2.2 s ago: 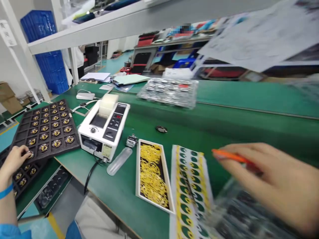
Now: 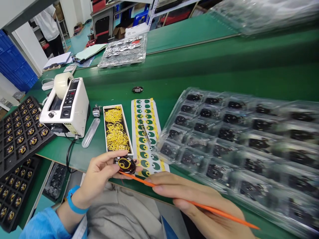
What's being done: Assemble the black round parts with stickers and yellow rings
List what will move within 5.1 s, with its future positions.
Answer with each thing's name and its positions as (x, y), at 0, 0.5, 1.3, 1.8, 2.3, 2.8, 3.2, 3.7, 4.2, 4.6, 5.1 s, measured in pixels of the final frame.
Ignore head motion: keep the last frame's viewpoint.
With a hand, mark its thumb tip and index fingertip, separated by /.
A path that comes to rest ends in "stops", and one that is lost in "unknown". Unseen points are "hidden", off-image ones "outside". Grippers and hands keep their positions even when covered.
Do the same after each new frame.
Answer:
orange plastic pry stick: (187, 201) (180, 194) (158, 190) (148, 186) (140, 182) (155, 185) (131, 147) (245, 131) (210, 142) (133, 179) (147, 175)
black round part: (125, 165) (120, 160) (115, 162) (114, 169) (120, 171) (112, 163) (104, 167) (100, 163) (113, 167) (115, 160) (109, 160)
yellow ring: (124, 164) (119, 159) (115, 161) (112, 167) (120, 170) (124, 180) hidden hidden hidden hidden hidden
small grey disc piece: hidden hidden hidden hidden hidden hidden hidden hidden hidden (126, 173) (121, 169)
left hand: (124, 166)/(127, 152) (128, 166)/(122, 148) (124, 165)/(120, 153) (128, 166)/(123, 166) (120, 179)/(133, 161) (112, 166)/(118, 156) (105, 165)/(109, 164) (101, 166)/(103, 152) (121, 176)/(122, 160) (128, 172)/(127, 174) (116, 169)/(118, 166)
right hand: (172, 199)/(148, 191) (169, 186)/(162, 180) (153, 195)/(143, 184) unknown

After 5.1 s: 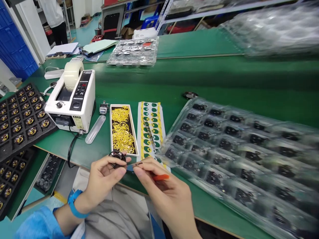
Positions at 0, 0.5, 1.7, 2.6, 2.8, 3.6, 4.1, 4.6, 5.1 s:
orange plastic pry stick: (160, 177) (154, 168) (138, 166) (154, 191) (163, 202) outside (189, 235) outside (160, 207)
black round part: (117, 158) (122, 164) (118, 164) (124, 186) (130, 197) (149, 205) (146, 204) (145, 207) (125, 183)
small grey disc piece: (131, 168) (123, 167) (118, 166) hidden hidden hidden hidden hidden hidden
left hand: (126, 168)/(127, 165) (121, 169)/(123, 153) (121, 163)/(117, 156) (125, 188)/(130, 190) (132, 201)/(139, 200) (168, 208)/(148, 193) (152, 204)/(148, 191) (147, 204)/(149, 192) (124, 182)/(132, 173)
right hand: (136, 165)/(133, 174) (127, 162)/(127, 170) (122, 160)/(124, 161) (138, 188)/(133, 194) (143, 194)/(139, 202) (161, 206)/(154, 206) (156, 209)/(151, 208) (155, 206)/(152, 208) (135, 182)/(131, 182)

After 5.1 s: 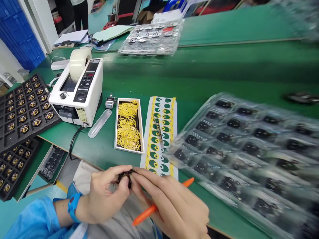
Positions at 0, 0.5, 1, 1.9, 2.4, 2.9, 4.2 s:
orange plastic pry stick: (160, 204) (169, 188) (151, 190) hidden hidden (176, 169) (179, 174)
black round part: (125, 178) (115, 165) (116, 166) hidden hidden (147, 163) (151, 169)
strip of clear tape: hidden hidden hidden hidden (64, 119) (118, 160) (150, 173)
left hand: (124, 177)/(133, 168) (123, 163)/(113, 161) (123, 169)/(116, 165) (116, 159)/(111, 139) (66, 113)/(68, 122) (113, 145)/(104, 159) (144, 167)/(134, 173)
right hand: (136, 177)/(132, 177) (138, 164)/(132, 164) (127, 165)/(134, 186) unknown

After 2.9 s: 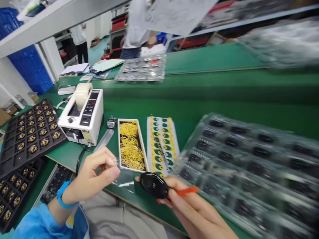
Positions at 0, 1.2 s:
black round part: (154, 185) (158, 192)
strip of clear tape: (125, 181) (157, 196)
left hand: (119, 166)/(111, 179) (151, 190)/(142, 197)
right hand: (167, 189)/(157, 196) (173, 194)/(159, 205)

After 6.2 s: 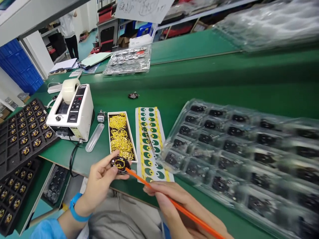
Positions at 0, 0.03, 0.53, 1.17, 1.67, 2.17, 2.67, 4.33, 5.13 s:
orange plastic pry stick: (174, 204) (176, 205) (181, 219) (169, 206) (137, 212) (198, 218) (141, 192) hidden (164, 180)
black round part: (120, 165) (121, 165) (127, 173) (128, 173) (123, 170) (120, 176) (123, 175) (98, 165) (118, 164)
yellow ring: (120, 164) (120, 165) (126, 173) (127, 173) (123, 170) (120, 174) (123, 175) hidden hidden
left hand: (122, 165)/(123, 149) (122, 166)/(123, 150) (127, 170)/(131, 157) (130, 171)/(130, 159) (127, 168)/(129, 159) (134, 176)/(124, 173) (128, 185)/(132, 164) (98, 166)/(98, 156) (126, 171)/(125, 155)
right hand: (156, 193)/(147, 192) (156, 192)/(147, 192) (162, 206)/(145, 205) (145, 188)/(140, 183) (138, 199)/(122, 190) (175, 204)/(154, 201) (132, 176)/(129, 176) unknown

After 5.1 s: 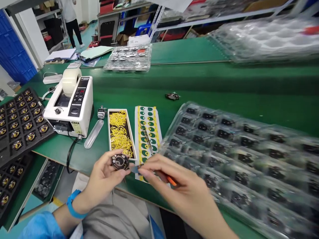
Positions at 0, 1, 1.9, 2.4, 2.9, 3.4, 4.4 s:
orange plastic pry stick: (170, 180) (158, 176) (147, 169) (173, 222) (152, 200) (158, 201) (171, 203)
black round part: (120, 162) (127, 173) (126, 170) (117, 171) (123, 180) (124, 182) (117, 178)
small grey disc piece: (135, 169) (126, 174) (126, 173) hidden hidden hidden (119, 181)
left hand: (130, 170)/(126, 152) (129, 183)/(131, 162) (131, 171)/(125, 164) (130, 167)/(113, 168) (135, 180)/(126, 170) (126, 181)/(129, 173) (128, 174)/(117, 174)
right hand: (139, 167)/(140, 178) (129, 169)/(132, 182) (129, 164)/(130, 173) (136, 199)/(123, 199) (131, 178)/(126, 177) (136, 185)/(127, 182) (143, 180)/(137, 179)

